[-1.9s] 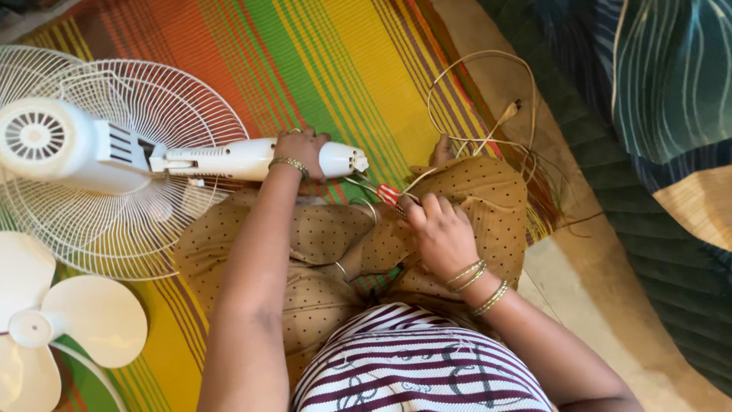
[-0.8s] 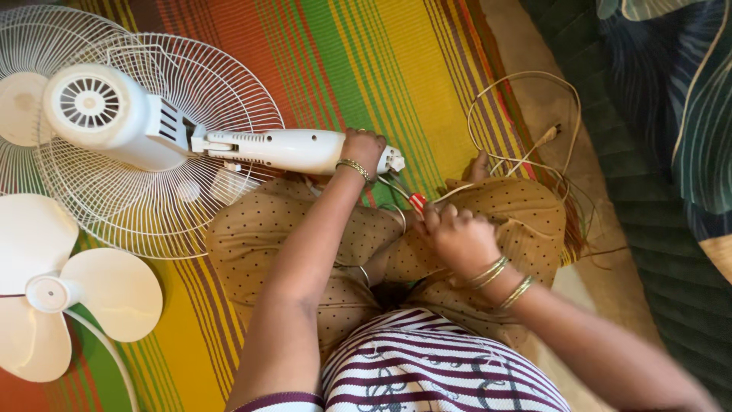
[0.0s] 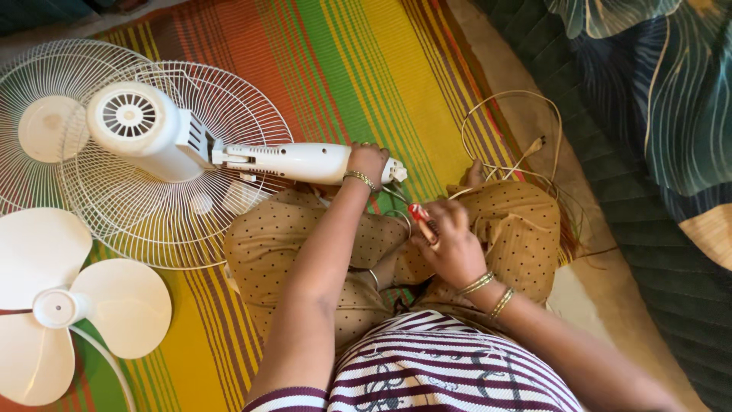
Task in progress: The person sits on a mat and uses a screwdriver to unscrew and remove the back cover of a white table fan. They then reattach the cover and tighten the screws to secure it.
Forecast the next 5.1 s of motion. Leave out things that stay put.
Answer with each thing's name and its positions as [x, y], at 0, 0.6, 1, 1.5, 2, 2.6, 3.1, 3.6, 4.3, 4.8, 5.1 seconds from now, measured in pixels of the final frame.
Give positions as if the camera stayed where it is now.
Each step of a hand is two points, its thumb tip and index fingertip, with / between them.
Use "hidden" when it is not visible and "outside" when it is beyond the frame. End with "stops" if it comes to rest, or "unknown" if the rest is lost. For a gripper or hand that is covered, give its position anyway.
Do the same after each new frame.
red-handled screwdriver: [417, 213] [426, 210] [421, 217] [423, 226] [426, 231] [422, 215] [411, 211] [419, 212] [450, 236] [435, 231] [384, 205]
white table fan body with rear grille: [208, 151] [205, 154] [213, 156] [219, 153] [223, 151] [234, 160] stops
left hand: [377, 185]/[380, 157] [378, 182]/[380, 155] [381, 176]/[381, 151] [408, 191]/[409, 176] [371, 167]/[329, 159] [386, 199]/[349, 176] [402, 225]/[365, 197] [400, 216]/[378, 214] [402, 217]/[389, 195] [361, 207]/[354, 208] [288, 182]/[301, 179]
right hand: [418, 239]/[431, 203] [435, 234]/[428, 219] [428, 249]/[426, 240] [424, 249]/[427, 225] [441, 263]/[442, 238] [440, 242]/[439, 232] [432, 237]/[432, 228] [458, 228]/[457, 219] [492, 251]/[491, 238] [469, 243]/[467, 228] [411, 223]/[411, 207]

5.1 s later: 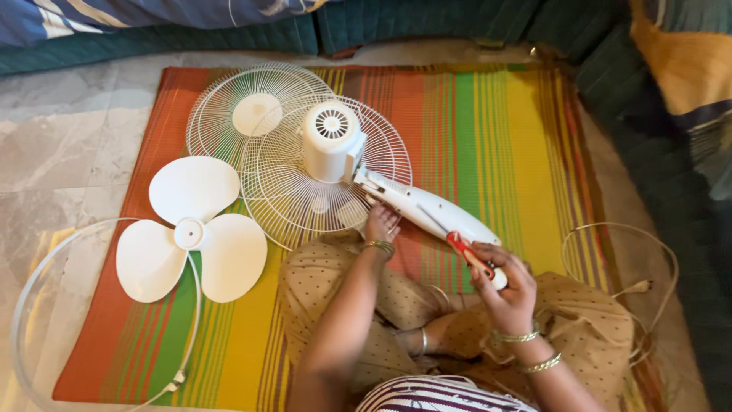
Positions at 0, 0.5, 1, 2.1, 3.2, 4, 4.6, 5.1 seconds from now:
red-handled screwdriver: [457, 243] [411, 208] [409, 203] [424, 192] [428, 188] [431, 195] stops
left hand: [376, 201]/[384, 206] [370, 194]/[387, 196] [374, 188]/[388, 196] [379, 192]/[385, 200] [429, 200]/[430, 177] [431, 205]/[429, 185] [429, 205]/[434, 178] [425, 205]/[434, 178]
right hand: [473, 268]/[480, 254] [422, 233]/[428, 220] [414, 235]/[419, 218] [434, 227]/[421, 206] [435, 209]/[428, 188] [436, 213]/[447, 193] [442, 215]/[437, 197] [438, 211]/[431, 193]

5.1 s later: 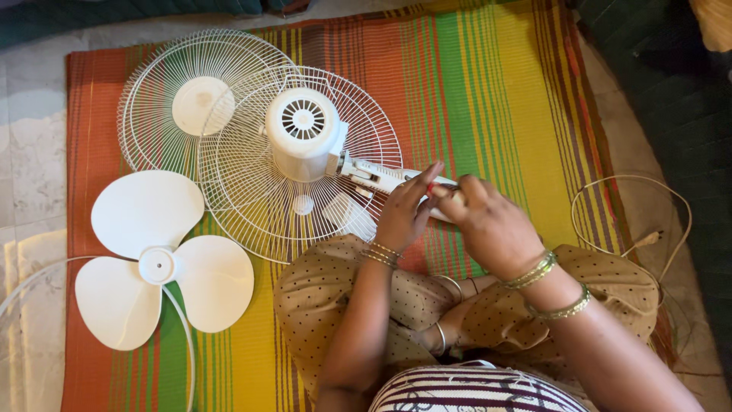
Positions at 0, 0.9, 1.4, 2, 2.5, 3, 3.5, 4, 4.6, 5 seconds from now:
red-handled screwdriver: [436, 191] [434, 184] [438, 186] [440, 185] [431, 177] [443, 181] [443, 193] [437, 192] [432, 177] [426, 174]
left hand: [431, 199]/[438, 166] [426, 192]/[423, 175] [431, 189]/[432, 167] [433, 188]/[429, 168] [415, 179]/[419, 168] [398, 179]/[401, 169] [402, 191]/[385, 179] [444, 194]/[436, 167] [429, 193]/[434, 166] [426, 185]/[421, 161]
right hand: [453, 211]/[442, 192] [432, 205]/[458, 179] [441, 214]/[453, 177] [444, 205]/[455, 174] [435, 214]/[441, 175] [454, 216]/[441, 192] [439, 226]/[444, 215] [432, 223]/[440, 189] [451, 201]/[429, 192] [432, 200]/[436, 170]

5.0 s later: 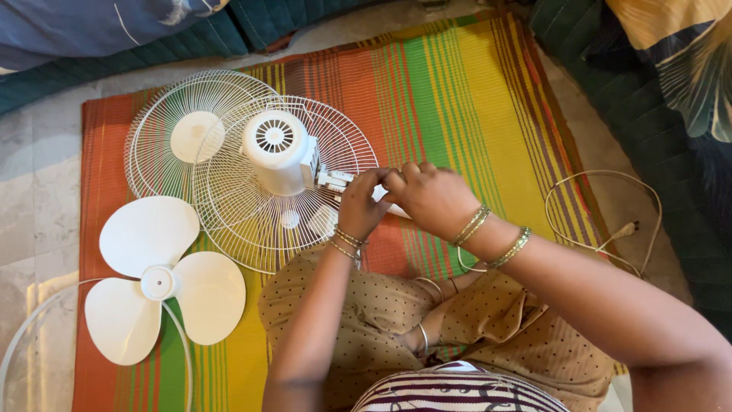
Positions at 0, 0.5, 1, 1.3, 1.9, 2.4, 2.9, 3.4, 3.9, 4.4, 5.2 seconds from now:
red-handled screwdriver: [391, 183] [383, 187] [385, 189] [387, 191] [383, 200] [391, 203] [385, 208] [420, 208] [424, 219] [398, 220] [391, 203]
left hand: [395, 194]/[388, 171] [393, 193]/[381, 181] [387, 198]/[391, 176] [390, 194]/[382, 180] [380, 197]/[376, 187] [393, 208]/[389, 190] [354, 196]/[347, 184] [347, 194]/[343, 188] [368, 215]/[355, 224] [377, 219]/[374, 215] [376, 201]/[377, 198]
right hand: [394, 206]/[396, 179] [387, 219]/[391, 187] [393, 221]/[388, 199] [393, 207]/[405, 184] [385, 225]/[395, 187] [392, 229]/[397, 195] [413, 237]/[388, 222] [457, 237]/[449, 218] [463, 248]/[461, 230] [430, 252]/[418, 237] [405, 225]/[413, 199]

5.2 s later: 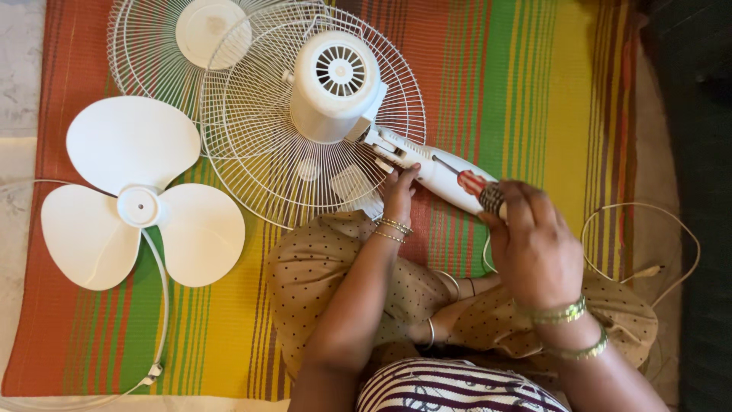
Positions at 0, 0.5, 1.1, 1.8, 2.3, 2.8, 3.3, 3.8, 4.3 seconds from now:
red-handled screwdriver: [471, 183] [467, 159] [461, 170] [464, 152] [455, 157] [469, 167] [490, 169] [484, 172] [468, 166]
left hand: [416, 167]/[414, 164] [419, 147]/[415, 149] [417, 147]/[417, 153] [416, 146]/[418, 152] [456, 175]/[418, 156] [468, 172]/[468, 149] [477, 174]/[482, 149] [471, 175]/[485, 137] [451, 170]/[459, 149]
right hand: [481, 211]/[501, 185] [477, 182]/[491, 156] [487, 201]/[475, 173] [465, 171]/[489, 158] [475, 190]/[460, 177] [486, 193]/[487, 165] [490, 202]/[497, 173] [491, 191]/[495, 164] [489, 204]/[470, 184]

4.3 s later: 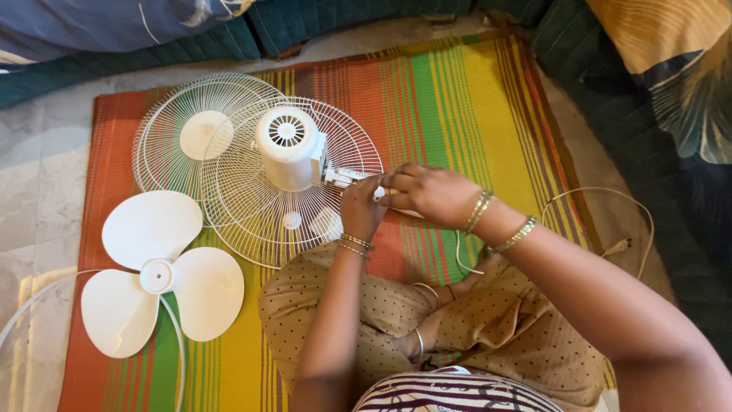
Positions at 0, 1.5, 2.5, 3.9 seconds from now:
red-handled screwdriver: [389, 185] [422, 207] [456, 210] [447, 197]
white table fan body with rear grille: [323, 172] [337, 190] [367, 216] [359, 207]
left hand: [387, 194]/[388, 175] [381, 201]/[385, 194] [258, 278]/[260, 275] [410, 217]/[400, 195]
right hand: [400, 210]/[382, 197] [412, 211]/[446, 211] [459, 212]/[491, 209] [442, 202]/[479, 196]

